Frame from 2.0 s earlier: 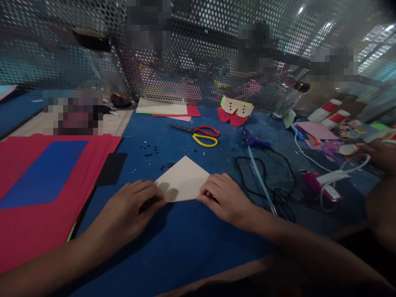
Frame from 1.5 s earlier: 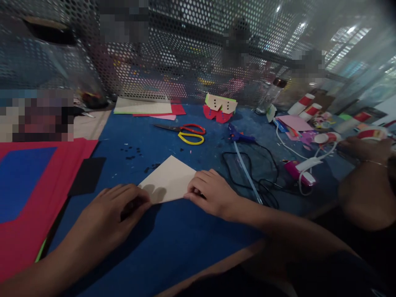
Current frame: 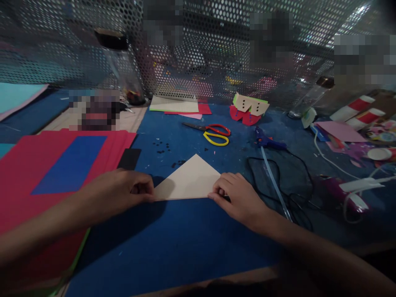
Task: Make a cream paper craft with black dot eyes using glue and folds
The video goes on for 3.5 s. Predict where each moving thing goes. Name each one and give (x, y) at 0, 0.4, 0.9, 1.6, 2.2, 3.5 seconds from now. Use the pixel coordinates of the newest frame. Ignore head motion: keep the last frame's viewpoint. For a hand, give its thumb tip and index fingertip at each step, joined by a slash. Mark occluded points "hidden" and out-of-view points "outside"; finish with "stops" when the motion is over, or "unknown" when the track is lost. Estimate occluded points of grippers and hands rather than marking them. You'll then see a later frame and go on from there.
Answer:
left hand: (152, 194)/(149, 198) (147, 196)/(143, 200) (146, 198)/(144, 196) (176, 197)/(169, 201) (176, 195)/(171, 197) (169, 209)/(187, 201)

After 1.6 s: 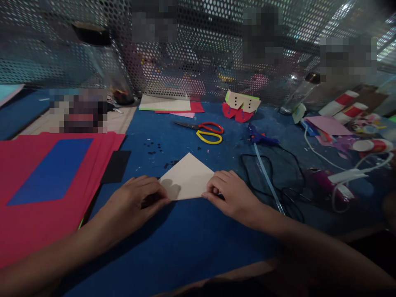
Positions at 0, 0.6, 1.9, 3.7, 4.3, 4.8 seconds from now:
left hand: (169, 198)/(163, 202) (169, 196)/(165, 199) (162, 211)/(181, 202) (168, 211)/(185, 203) (164, 210)/(184, 203) unknown
right hand: (203, 195)/(210, 194) (203, 193)/(212, 195) (204, 193)/(214, 194) (224, 192)/(232, 193) (228, 191)/(237, 192) (227, 190)/(236, 191)

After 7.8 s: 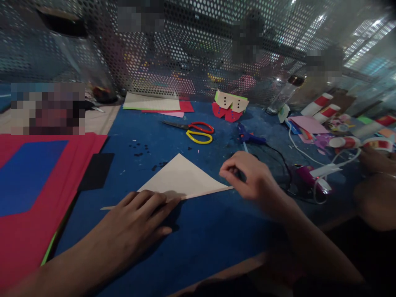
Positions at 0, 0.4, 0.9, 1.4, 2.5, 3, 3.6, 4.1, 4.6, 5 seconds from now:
right hand: (223, 173)/(223, 175) (193, 208)/(183, 201) (196, 205)/(188, 200) (196, 195)/(195, 195) (205, 192)/(207, 194) (211, 191)/(211, 193) (221, 189)/(220, 191) (228, 187)/(227, 190) (232, 186)/(232, 190) (236, 176)/(238, 181)

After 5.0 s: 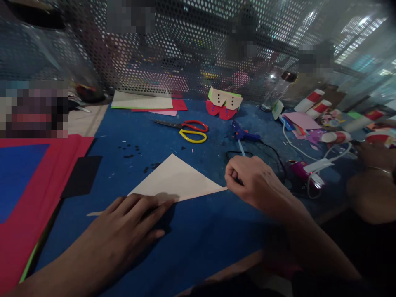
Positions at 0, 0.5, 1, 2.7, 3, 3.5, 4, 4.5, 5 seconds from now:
left hand: (163, 227)/(176, 204) (160, 222)/(173, 208) (165, 220)/(179, 203) (130, 240)/(137, 223) (119, 242)/(130, 228) (102, 238)/(121, 221) (128, 221)/(153, 209) (133, 220)/(151, 210) (138, 216)/(150, 208)
right hand: (231, 175)/(233, 180) (183, 197)/(184, 198) (187, 196)/(183, 198) (191, 196)/(187, 200) (191, 195)/(187, 199) (190, 195)/(186, 199) (186, 199)/(186, 201) (186, 198)/(186, 201) (184, 196)/(185, 199)

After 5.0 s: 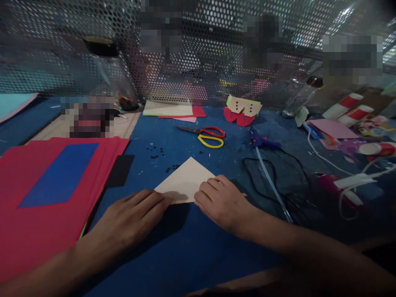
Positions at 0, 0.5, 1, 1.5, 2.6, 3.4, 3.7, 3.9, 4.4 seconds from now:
left hand: (160, 210)/(170, 205) (166, 205)/(167, 207) (170, 199)/(163, 201) (166, 197)/(161, 198) (163, 196)/(159, 199) stops
right hand: (200, 198)/(201, 201) (198, 199)/(201, 200) (198, 197)/(206, 198) (200, 196)/(208, 197) (203, 194)/(212, 196) (209, 194)/(216, 197) (211, 194)/(218, 196) (213, 194)/(220, 196) (218, 193)/(225, 195)

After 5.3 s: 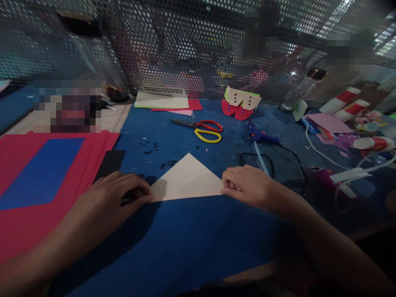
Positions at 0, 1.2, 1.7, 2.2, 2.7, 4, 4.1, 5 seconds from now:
left hand: (150, 194)/(147, 194) (130, 189)/(127, 194) (132, 195)/(144, 202) (154, 210)/(167, 207) (156, 209)/(175, 204) (161, 211)/(175, 205) (160, 211)/(174, 205) (166, 217)/(176, 206)
right hand: (223, 188)/(230, 191) (233, 189)/(238, 189) (235, 188)/(238, 189) (236, 188)/(239, 189) (236, 188)/(238, 190) (196, 201)/(181, 196) (196, 201)/(182, 197) (193, 206)/(192, 200)

